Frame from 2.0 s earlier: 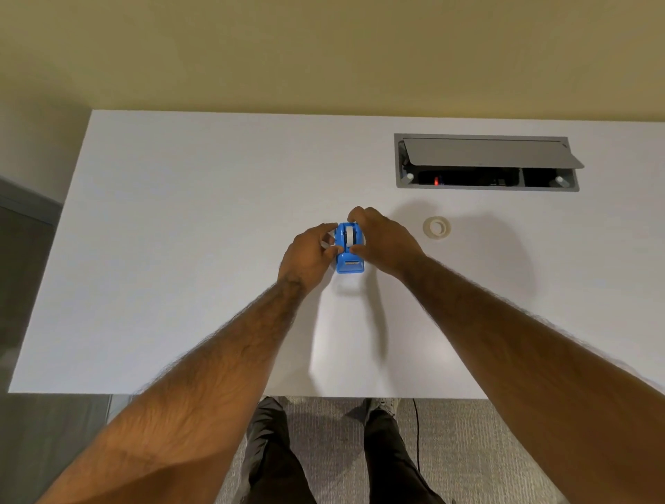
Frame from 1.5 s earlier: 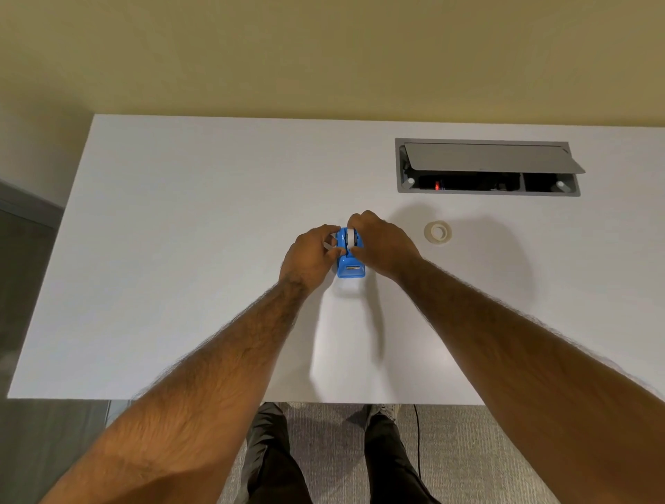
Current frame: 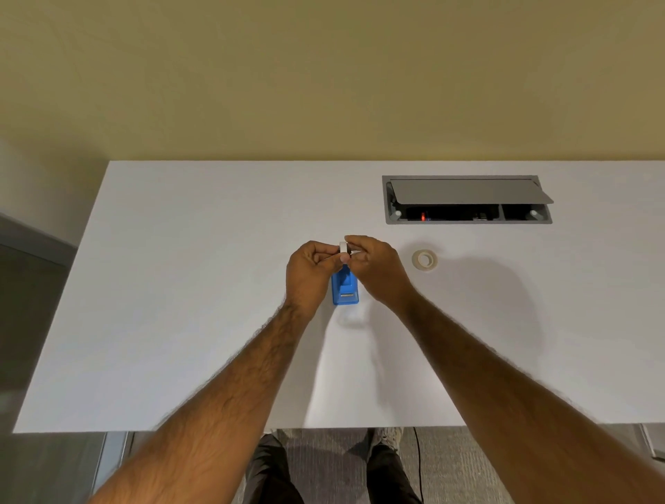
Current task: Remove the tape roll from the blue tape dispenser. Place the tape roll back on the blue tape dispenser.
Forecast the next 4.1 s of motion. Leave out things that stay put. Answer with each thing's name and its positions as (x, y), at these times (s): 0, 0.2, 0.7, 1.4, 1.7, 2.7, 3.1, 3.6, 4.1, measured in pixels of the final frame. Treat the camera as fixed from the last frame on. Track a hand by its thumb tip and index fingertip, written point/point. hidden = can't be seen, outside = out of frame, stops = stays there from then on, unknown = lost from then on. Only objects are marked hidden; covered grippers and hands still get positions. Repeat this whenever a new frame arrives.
thin white tape roll: (344, 250) (344, 247) (345, 248) (343, 238) (337, 218) (343, 213) stops
black tape spindle: (349, 253) (349, 251) (350, 247) (353, 244) (364, 250) (369, 259) (360, 253) (347, 249) (344, 251)
left hand: (343, 257)/(335, 255) (344, 254)/(336, 252) (346, 254)/(337, 253) (343, 243)/(335, 233) (344, 224)/(333, 209) (349, 224)/(340, 207) (342, 232)/(344, 233) (341, 255)/(345, 252) (339, 253)/(343, 252)
right hand: (353, 253)/(350, 238) (354, 248)/(352, 239) (353, 250)/(352, 243) (361, 250)/(359, 240) (371, 255)/(368, 246) (374, 261)/(372, 254) (365, 257)/(364, 249) (357, 254)/(351, 252) (425, 255)/(418, 242)

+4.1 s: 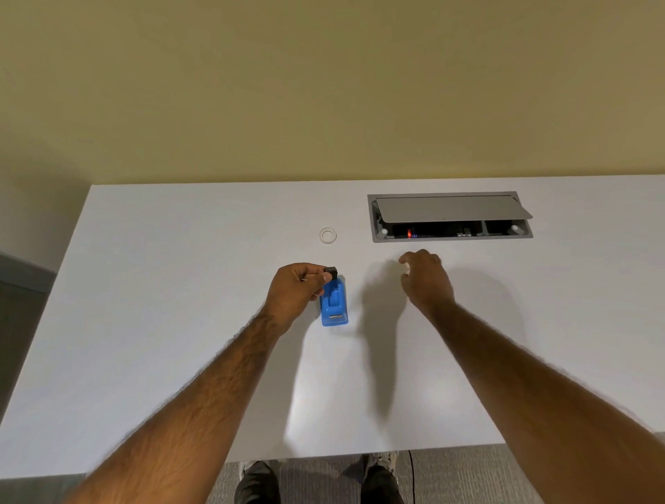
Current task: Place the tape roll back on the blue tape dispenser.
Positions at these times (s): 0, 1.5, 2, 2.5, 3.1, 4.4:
beige tape roll: (408, 268) (332, 255) (331, 259) (332, 262) (335, 260) (334, 281)
black tape spindle: (331, 273) (324, 257) (324, 259) (326, 258) (329, 258) hidden
left hand: (326, 276)/(330, 274) (322, 259)/(324, 257) (322, 266)/(326, 262) (324, 267)/(328, 268) (323, 263)/(329, 258) (321, 288)/(324, 274)
right hand: (412, 274)/(404, 261) (329, 258)/(328, 240) (324, 265)/(325, 243) (330, 270)/(328, 248) (337, 262)/(337, 247) (337, 294)/(332, 272)

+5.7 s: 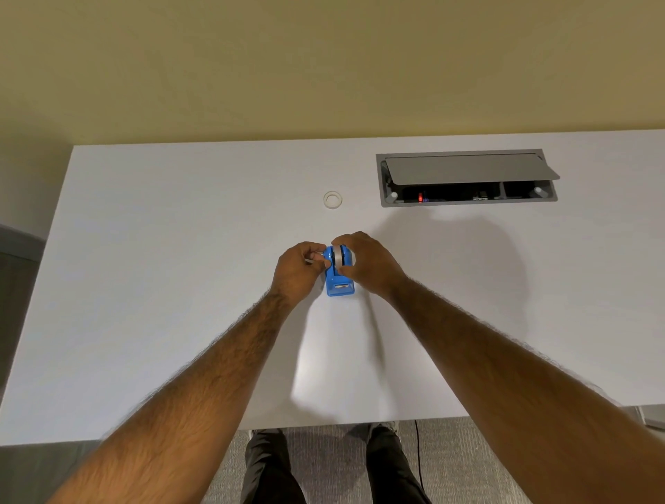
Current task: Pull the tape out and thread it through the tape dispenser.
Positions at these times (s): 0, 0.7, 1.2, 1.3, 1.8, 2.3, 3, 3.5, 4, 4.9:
left hand: (323, 260)/(323, 253) (338, 265)/(324, 253) (337, 262)/(324, 251) (338, 261)/(324, 250) (338, 265)/(324, 251) (340, 263)/(331, 245) stops
right hand: (337, 269)/(338, 246) (340, 256)/(337, 247) (341, 256)/(342, 244) (340, 253)/(341, 247) (342, 243)/(343, 248) stops

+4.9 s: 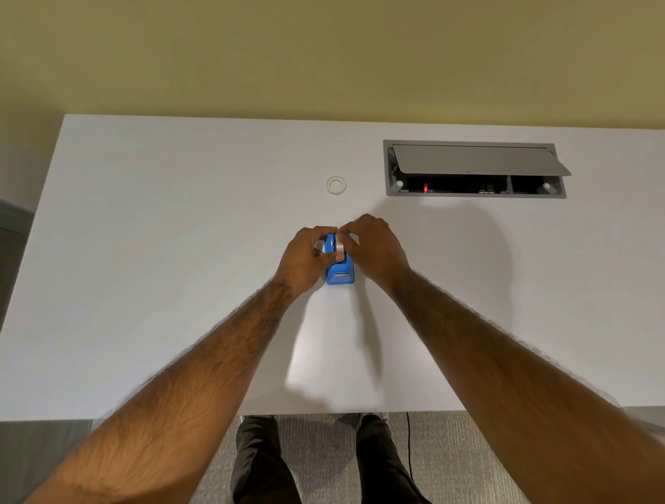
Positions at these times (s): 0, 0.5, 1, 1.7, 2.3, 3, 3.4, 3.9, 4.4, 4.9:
right hand: (343, 233)/(346, 231) (347, 236)/(348, 236) (341, 233)/(348, 238) (345, 234)/(348, 238) (349, 232)/(349, 238) (343, 231)/(348, 237) (347, 236)/(350, 245) (338, 240)/(345, 239) (346, 238)/(345, 241) (339, 247)/(343, 240)

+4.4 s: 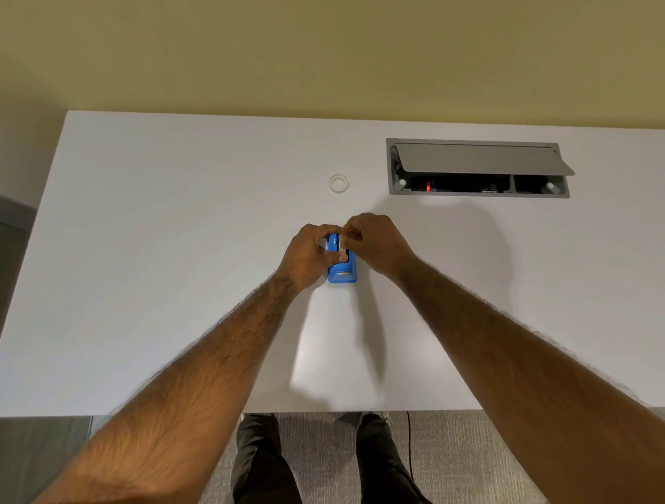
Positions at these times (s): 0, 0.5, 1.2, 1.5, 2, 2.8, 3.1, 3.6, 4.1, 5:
left hand: (345, 256)/(344, 234) (346, 255)/(344, 236) (346, 256)/(341, 234) (346, 256)/(343, 235) (323, 239)/(336, 234) (345, 237)/(339, 235) (346, 236)/(339, 234) (331, 239)/(336, 232) stops
right hand: (349, 237)/(348, 239) (342, 245)/(346, 239) (353, 229)/(349, 225) (348, 232)/(351, 240) (347, 242)/(353, 249) (352, 256)/(346, 262) (338, 253)/(337, 259) (338, 260)/(337, 260) (338, 263)/(338, 267) (342, 275)/(341, 283)

